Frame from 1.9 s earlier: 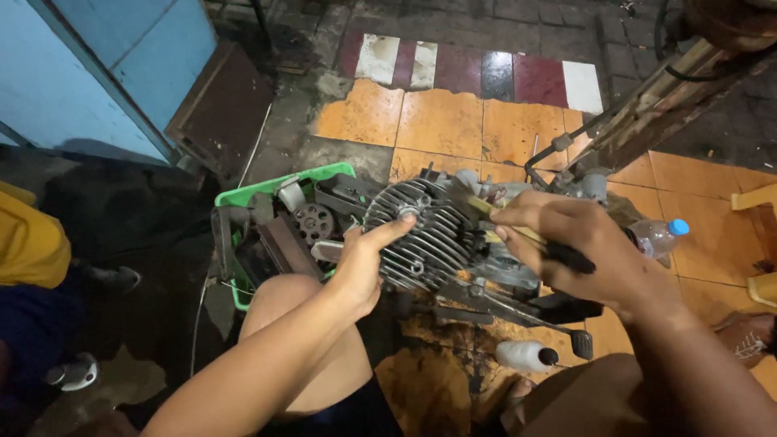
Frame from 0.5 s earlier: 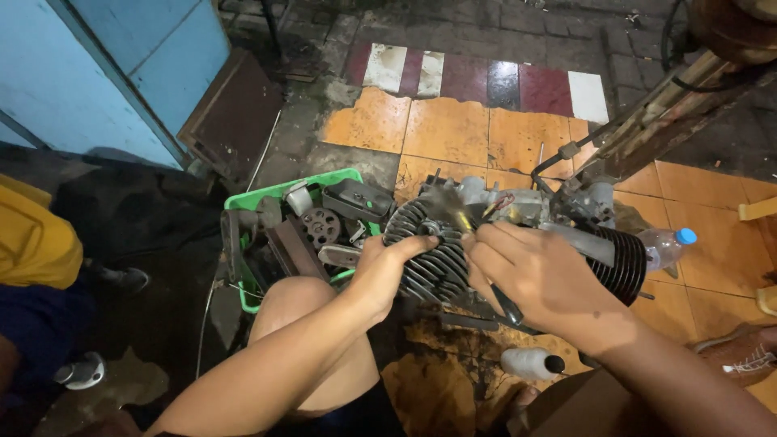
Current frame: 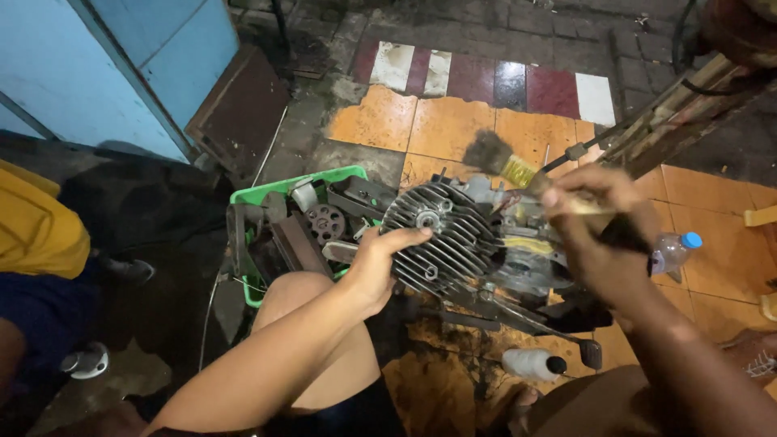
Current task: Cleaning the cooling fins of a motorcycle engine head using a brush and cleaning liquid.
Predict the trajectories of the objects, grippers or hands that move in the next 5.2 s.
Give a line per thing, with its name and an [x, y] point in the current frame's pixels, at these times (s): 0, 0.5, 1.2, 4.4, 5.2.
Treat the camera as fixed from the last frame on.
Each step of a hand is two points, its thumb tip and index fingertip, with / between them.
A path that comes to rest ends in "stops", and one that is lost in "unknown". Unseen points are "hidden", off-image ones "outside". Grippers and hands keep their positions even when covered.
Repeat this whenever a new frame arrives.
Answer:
finned metal cylinder head: [436, 239] [480, 236] [467, 285] [449, 280] [445, 277]
white plastic bottle with black cap: [532, 363] [532, 363] hidden [621, 228] [623, 220]
left hand: [428, 232]/[373, 225] [447, 234]/[466, 224] [451, 275]/[464, 268] [443, 275]/[433, 276] [439, 270]/[433, 269]
right hand: [545, 201]/[543, 195] [582, 196]/[561, 173] [507, 390]/[507, 381] [586, 239]/[578, 214] [591, 244]/[592, 226]

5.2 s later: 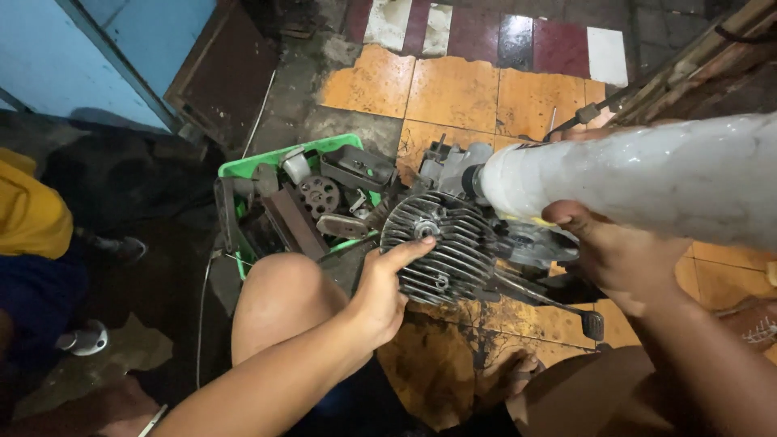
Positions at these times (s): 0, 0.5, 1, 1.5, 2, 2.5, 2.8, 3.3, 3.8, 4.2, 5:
finned metal cylinder head: [438, 248] [417, 236] [333, 235] [368, 256] [375, 256] [386, 246] [391, 232] [394, 216] [405, 227] [404, 234] [428, 256]
paintbrush with black-tipped wooden handle: hidden hidden hidden hidden hidden hidden hidden [558, 171] [546, 221] [529, 234] [489, 225]
white plastic bottle with black cap: [637, 182] [639, 126] [483, 248] [497, 308] [503, 331] [511, 332] [519, 333] stops
left hand: [431, 240]/[426, 239] [400, 229]/[410, 219] [311, 237]/[329, 220] [355, 252]/[371, 248] [360, 254]/[362, 249] [360, 245]/[375, 236] [360, 232]/[380, 226] [366, 224]/[377, 212] [394, 229]/[403, 218] [395, 231]/[384, 226] [426, 250]/[396, 247]
right hand: [600, 210]/[602, 190] [602, 138]/[660, 98] [448, 258]/[450, 221] [529, 320]/[523, 320] [522, 336]/[517, 321] [438, 345]/[427, 303] [429, 267]/[426, 247] [595, 192]/[589, 184] [547, 216]/[541, 221] [532, 228]/[520, 229] [495, 239]/[482, 230]

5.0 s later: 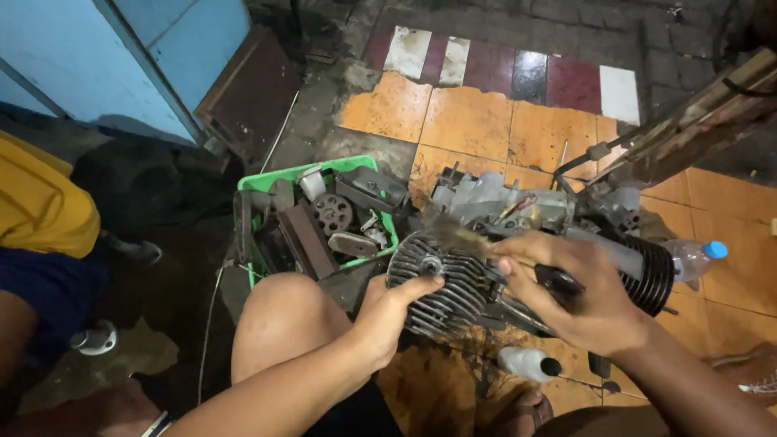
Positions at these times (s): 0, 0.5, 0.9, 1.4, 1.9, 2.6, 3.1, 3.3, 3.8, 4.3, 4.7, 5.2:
paintbrush with black-tipped wooden handle: [503, 255] [490, 272] [491, 271] [530, 241] [511, 266] [531, 252] [539, 241] [532, 245] [520, 261] [552, 255] [544, 251] [525, 274]
left hand: [439, 275]/[409, 269] [438, 274]/[417, 268] [436, 277]/[432, 272] [437, 277]/[378, 271] [437, 277]/[377, 269] [433, 277]/[379, 272] [427, 270]/[375, 269] [432, 273]/[374, 272] [435, 277]/[381, 274] [425, 275]/[431, 271] [427, 273]/[396, 264] [434, 283]/[390, 273]
right hand: [509, 269]/[496, 260] [487, 286]/[479, 269] [491, 281]/[488, 278] [540, 244]/[527, 241] [513, 280]/[501, 265] [538, 260]/[529, 256] [545, 249]/[531, 242] [537, 251]/[521, 246] [514, 271]/[509, 268] [547, 252]/[543, 258] [540, 256]/[527, 249] [518, 260]/[538, 289]

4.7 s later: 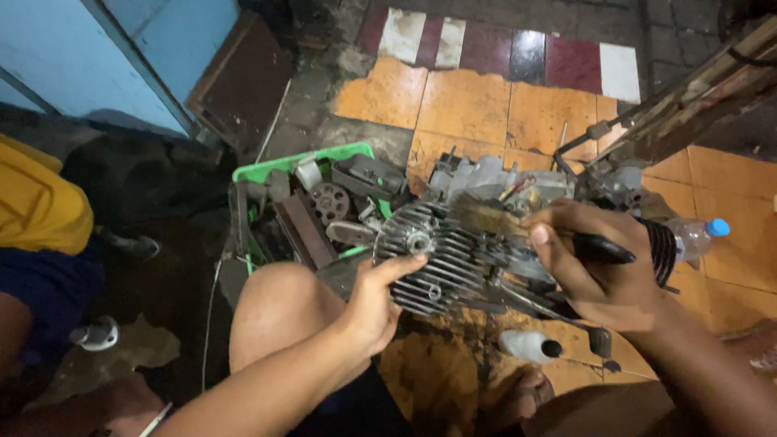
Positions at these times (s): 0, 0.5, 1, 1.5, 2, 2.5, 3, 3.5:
finned metal cylinder head: [430, 259] [437, 270] [426, 260] [420, 253] [411, 245] stops
paintbrush with black-tipped wooden handle: [540, 234] [521, 258] [532, 240] [542, 249] [528, 257] [504, 275] [505, 272] [515, 281]
left hand: [422, 261]/[392, 253] [429, 270]/[386, 263] [418, 258]/[371, 258] [412, 255]/[419, 248] [400, 243]/[408, 241] [395, 238]/[399, 230] [397, 239]/[409, 233] [401, 243]/[413, 233]
right hand: [537, 239]/[523, 233] [514, 244]/[535, 273] [529, 239]/[524, 246] [539, 243]/[532, 255] [528, 251]/[518, 270] [510, 277]/[489, 267] [498, 276]/[491, 279] [505, 274]/[507, 292]

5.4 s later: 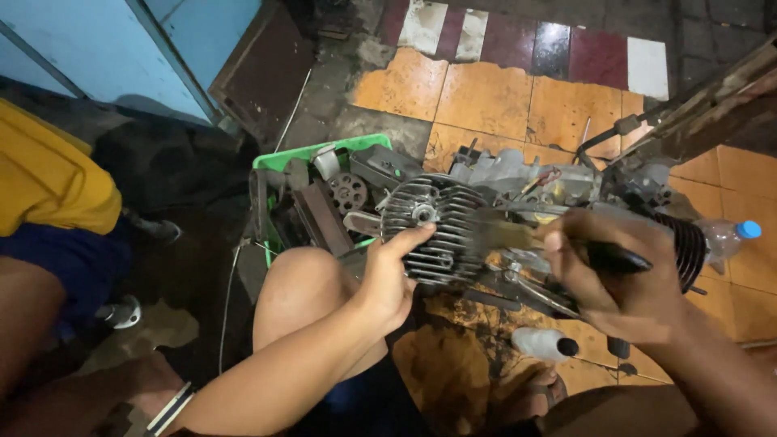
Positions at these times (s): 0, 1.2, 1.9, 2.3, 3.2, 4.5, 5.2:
finned metal cylinder head: [436, 229] [456, 261] [461, 266] [462, 268] [464, 271] [465, 278] [457, 268]
paintbrush with black-tipped wooden handle: [556, 245] [503, 250] [511, 256] [513, 251] [512, 258] [504, 263] [513, 259]
left hand: [427, 229]/[414, 225] [458, 262]/[460, 250] [463, 267]/[459, 253] [463, 270]/[466, 255] [468, 274]/[466, 268] [467, 281]/[466, 275] [460, 268]/[461, 255]
right hand: [555, 238]/[551, 253] [501, 254]/[485, 242] [507, 251]/[492, 252] [503, 251]/[492, 246] [510, 254]/[495, 254] [506, 263]/[493, 267] [500, 262]/[488, 266]

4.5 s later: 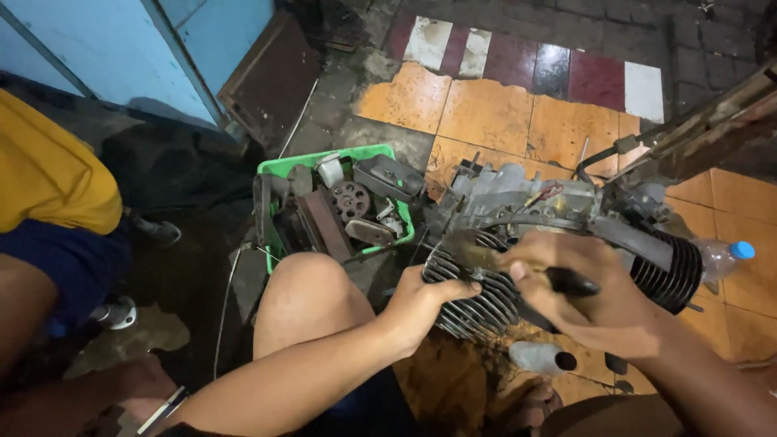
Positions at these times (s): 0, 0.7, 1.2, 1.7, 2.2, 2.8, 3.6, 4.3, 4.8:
finned metal cylinder head: [476, 284] [469, 273] [468, 273] [464, 271] [469, 275] [465, 268] [459, 246] [450, 240] [440, 233]
paintbrush with black-tipped wooden handle: [520, 267] [528, 264] [520, 265] [520, 270] [524, 266] [517, 262] [589, 204] [585, 231] [562, 271]
left hand: [478, 286]/[476, 281] [471, 273]/[472, 261] [472, 277]/[473, 263] [467, 272]/[468, 265] [472, 275]/[469, 263] [465, 268]/[447, 258] [454, 243]/[414, 237] [437, 236]/[440, 232] [427, 226]/[430, 223]
right hand: [521, 267]/[508, 272] [515, 266]/[503, 270] [519, 265]/[506, 264] [510, 273]/[503, 268] [522, 267]/[502, 260] [521, 267]/[506, 267] [587, 197]/[566, 196] [587, 225]/[567, 219] [559, 255]/[545, 266]

